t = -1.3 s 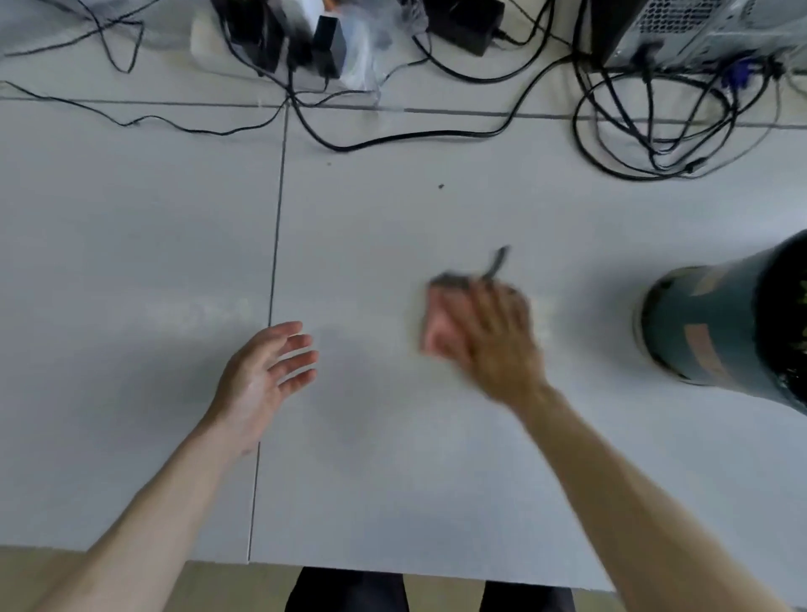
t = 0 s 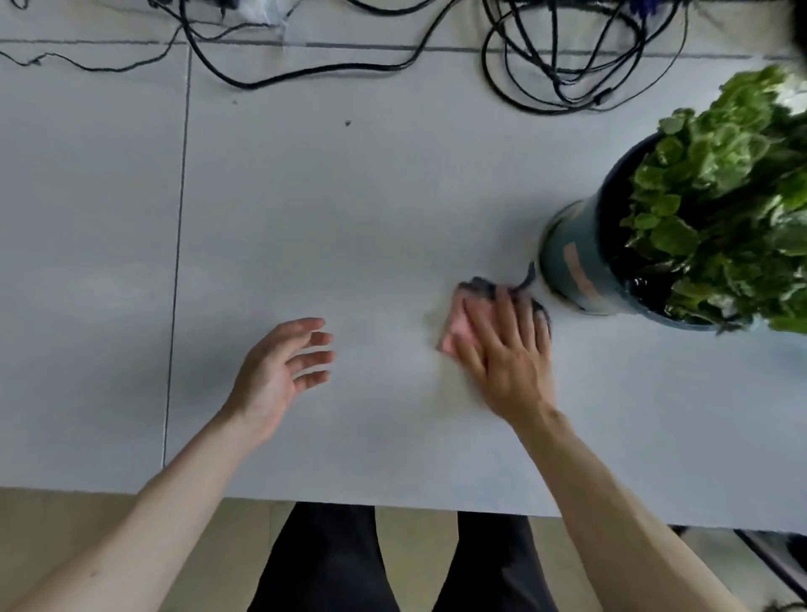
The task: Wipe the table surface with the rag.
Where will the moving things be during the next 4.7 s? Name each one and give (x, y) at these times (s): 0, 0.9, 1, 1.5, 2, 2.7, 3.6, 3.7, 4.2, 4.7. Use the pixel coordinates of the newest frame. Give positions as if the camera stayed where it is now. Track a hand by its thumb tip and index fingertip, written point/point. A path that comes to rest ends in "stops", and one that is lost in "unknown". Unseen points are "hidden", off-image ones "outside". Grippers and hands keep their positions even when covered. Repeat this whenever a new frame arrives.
pink rag with dark trim: (489, 321) (610, 441) (715, 427) (684, 355) (584, 330) (377, 451) (664, 362) (585, 349) (249, 326) (534, 387)
leafy plant in teal pot: (675, 227) (675, 227) (675, 227) (614, 186) (522, 174) stops
left hand: (313, 333)/(325, 324) (572, 319)/(590, 321) (613, 291)/(632, 299) (549, 217)/(572, 209) (428, 238)/(455, 233) (270, 414)/(284, 399) (496, 431)/(509, 418) (421, 432)/(434, 419) (173, 406)/(188, 391) (426, 395)/(443, 381)
right hand: (461, 336)/(470, 297) (594, 464)/(584, 418) (688, 442)/(687, 396) (649, 359)/(675, 325) (560, 351)/(558, 306) (367, 491)/(343, 443) (638, 387)/(628, 344) (559, 375)/(554, 330) (225, 358)/(211, 315) (521, 416)/(506, 376)

